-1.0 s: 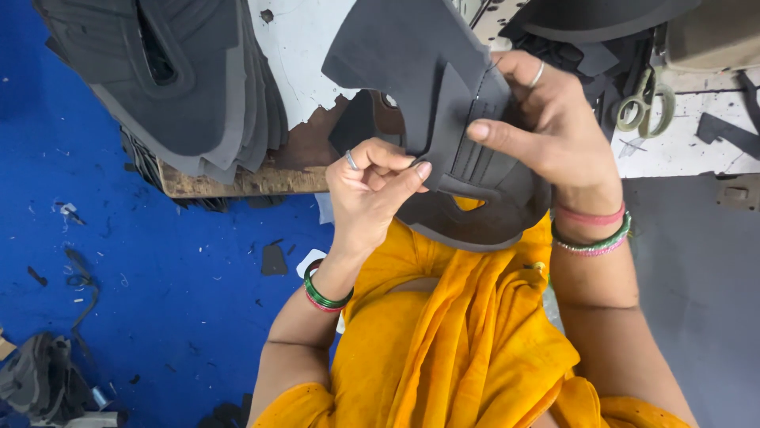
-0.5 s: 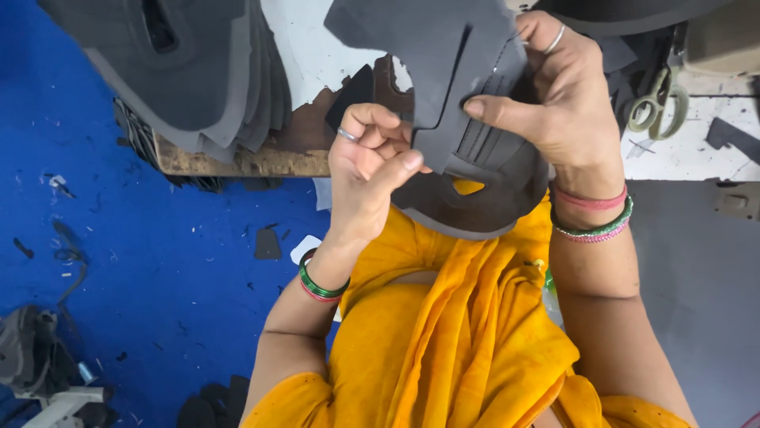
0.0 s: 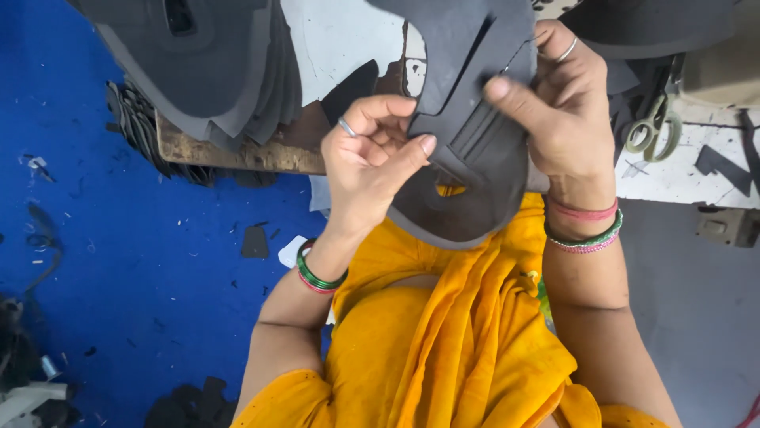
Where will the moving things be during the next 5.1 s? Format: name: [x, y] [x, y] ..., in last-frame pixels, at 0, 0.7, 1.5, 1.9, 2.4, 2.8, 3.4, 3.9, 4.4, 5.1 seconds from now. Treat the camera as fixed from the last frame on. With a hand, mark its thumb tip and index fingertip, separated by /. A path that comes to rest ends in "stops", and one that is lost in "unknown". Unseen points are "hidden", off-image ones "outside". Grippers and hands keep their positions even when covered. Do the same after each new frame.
dark gray shoe upper: [469, 113] [449, 162] [459, 187] [465, 192] [461, 199] [466, 189] [491, 80] [493, 72] [484, 65] [458, 30]
left hand: [428, 143]/[413, 106] [399, 171]/[403, 136] [414, 193]/[409, 158] [414, 200]/[409, 165] [420, 207]/[416, 173] [436, 176]/[439, 147] [482, 32]/[482, 6] [482, 20]/outside [472, 3]/outside outside
right hand: [489, 88]/[505, 42] [481, 142]/[516, 91] [497, 174]/[533, 135] [516, 165]/[551, 132] [519, 182]/[569, 136] [530, 174]/[573, 141] [564, 61]/[606, 23] [559, 52]/[607, 27] [554, 65]/[596, 36] [485, 99]/[506, 83]

